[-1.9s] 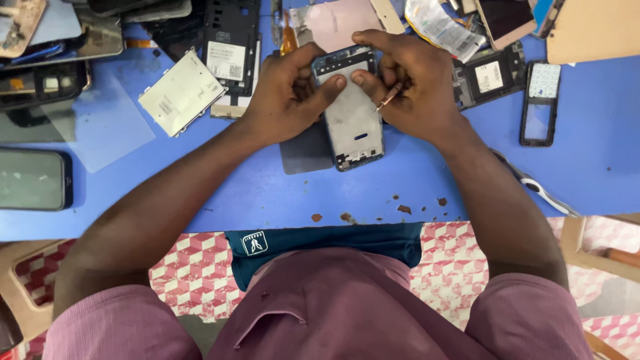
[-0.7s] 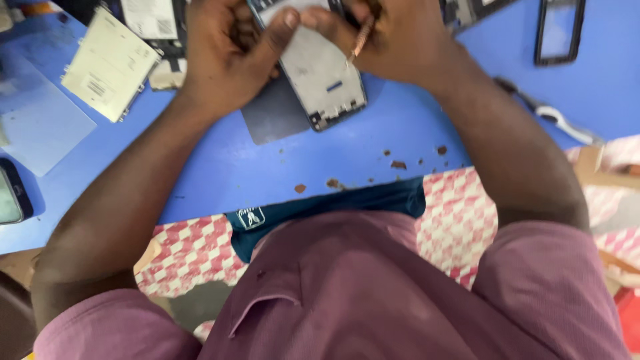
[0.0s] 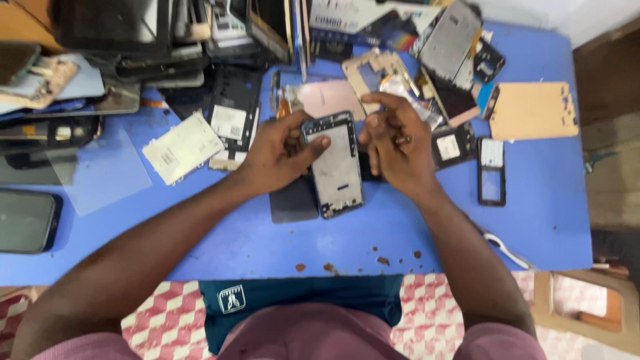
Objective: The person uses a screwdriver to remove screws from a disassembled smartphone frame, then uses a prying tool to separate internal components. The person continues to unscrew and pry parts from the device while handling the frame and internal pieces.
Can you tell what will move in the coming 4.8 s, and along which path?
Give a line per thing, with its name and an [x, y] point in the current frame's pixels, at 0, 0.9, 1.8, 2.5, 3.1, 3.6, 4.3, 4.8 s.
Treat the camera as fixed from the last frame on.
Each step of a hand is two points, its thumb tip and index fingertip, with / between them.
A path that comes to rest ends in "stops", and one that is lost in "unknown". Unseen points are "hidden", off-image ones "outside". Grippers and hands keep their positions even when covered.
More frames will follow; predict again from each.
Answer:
blue-edged smartphone frame: [334, 165] [340, 149] [340, 153] stops
thin copper-colored metal prying tool: [402, 139] [395, 146] [366, 130] [346, 134] [341, 137] [347, 137] stops
left hand: [327, 142]/[320, 140] [326, 134]/[318, 116] [328, 137]/[319, 125] [330, 135]/[323, 126] stops
right hand: [368, 124]/[366, 100] [365, 138]/[371, 103] [360, 129]/[352, 108] [351, 135]/[343, 115] [342, 142]/[332, 121] [342, 138]/[336, 118] stops

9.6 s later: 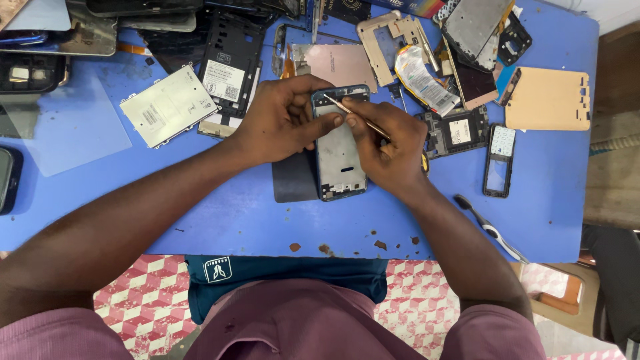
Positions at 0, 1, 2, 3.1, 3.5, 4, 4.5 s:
blue-edged smartphone frame: [340, 143] [341, 146] [341, 144] [344, 148] [344, 142] [272, 111] [257, 125]
thin copper-colored metal prying tool: [357, 116] [359, 117] [362, 116] [387, 113] [407, 84] [400, 83] [389, 91]
left hand: [337, 123]/[336, 101] [336, 125]/[336, 95] [337, 124]/[338, 98] [339, 125]/[336, 104] [329, 115]/[332, 107] [266, 49]/[275, 87] [278, 37]/[296, 102]
right hand: [352, 116]/[350, 100] [352, 115]/[350, 102] [356, 116]/[356, 101] [379, 106]/[380, 94] [403, 87]/[403, 73] [406, 89]/[394, 81] [394, 98]/[386, 89]

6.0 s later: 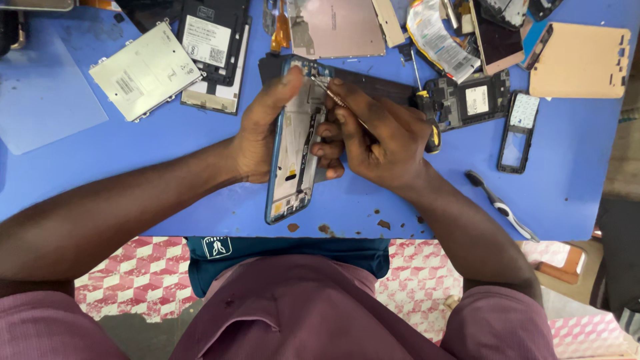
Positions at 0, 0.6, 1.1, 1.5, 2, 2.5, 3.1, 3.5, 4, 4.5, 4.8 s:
blue-edged smartphone frame: [298, 140] [299, 134] [302, 137] [308, 142] [310, 144] [304, 136] [312, 122] [314, 118] [314, 118] [317, 123] [319, 128]
thin copper-colored metal prying tool: [345, 108] [355, 112] [354, 112] [352, 113] [351, 114] [362, 113] [383, 98] [373, 94] [373, 93] [366, 101] [357, 103]
left hand: [271, 55]/[339, 117] [274, 51]/[347, 114] [283, 62]/[346, 123] [300, 83]/[346, 141] [294, 88]/[351, 135] [280, 74]/[359, 123] [291, 26]/[362, 96] [271, 40]/[368, 76] [271, 40]/[373, 72] [283, 54]/[371, 71] [281, 104]/[357, 84]
right hand: [342, 106]/[340, 82] [347, 105]/[346, 81] [348, 107]/[343, 89] [346, 109]/[342, 89] [347, 112]/[346, 93] [357, 108]/[359, 94] [370, 89]/[373, 76] [367, 89]/[373, 79] [366, 89]/[369, 76] [355, 94]/[359, 82] [350, 97]/[349, 79]

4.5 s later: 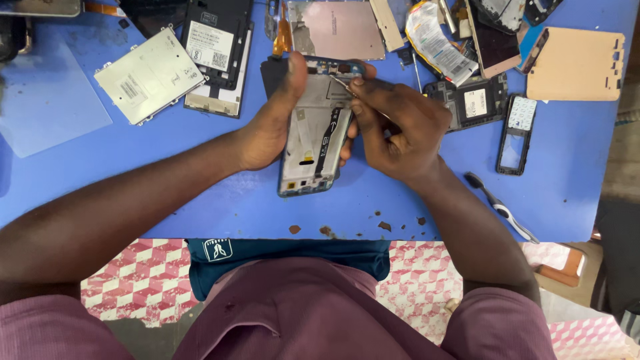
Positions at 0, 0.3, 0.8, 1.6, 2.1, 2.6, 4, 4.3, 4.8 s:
blue-edged smartphone frame: [318, 126] [320, 131] [325, 129] [325, 131] [327, 137] [327, 135] [324, 134] stops
thin copper-colored metal prying tool: [366, 104] [358, 106] [351, 105] [350, 103] [353, 105] [351, 108] [349, 109] [347, 113] [344, 115]
left hand: [285, 59]/[371, 75] [283, 107]/[357, 88] [298, 154]/[354, 98] [305, 155]/[351, 98] [290, 147]/[355, 81] [290, 148]/[354, 79] [322, 165]/[357, 82] [339, 161]/[356, 80] [354, 158]/[358, 80]
right hand: [356, 98]/[359, 86] [351, 101]/[350, 83] [348, 105]/[346, 84] [353, 103]/[348, 78] [351, 106]/[348, 83] [351, 106]/[347, 84] [348, 110]/[343, 88] [353, 114]/[343, 89] [346, 116]/[341, 93]

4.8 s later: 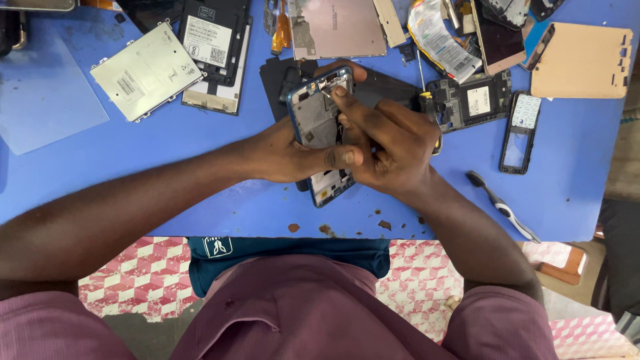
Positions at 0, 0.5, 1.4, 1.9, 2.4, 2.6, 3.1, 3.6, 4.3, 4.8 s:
blue-edged smartphone frame: [322, 135] [322, 135] [321, 133] [321, 134] [319, 133] [325, 129] [317, 101] [317, 105] [323, 98] [317, 91]
thin copper-colored metal prying tool: [345, 112] [345, 112] [340, 107] [341, 108] [360, 113] [398, 96] [396, 79] [385, 87] [389, 85] [397, 63]
left hand: [354, 156]/[359, 77] [355, 154]/[362, 75] [352, 147]/[363, 93] [353, 149]/[366, 100] [323, 166]/[355, 76] [327, 171]/[351, 77] [337, 78]/[318, 33] [333, 84]/[325, 39] [329, 83]/[329, 45] [323, 70]/[317, 40]
right hand: [347, 114]/[342, 90] [347, 112]/[342, 89] [347, 110]/[338, 85] [348, 108]/[341, 81] [355, 112]/[356, 90] [399, 101]/[398, 71] [398, 86]/[396, 55] [371, 82]/[378, 61] [374, 80]/[380, 64] [386, 71]/[402, 34]

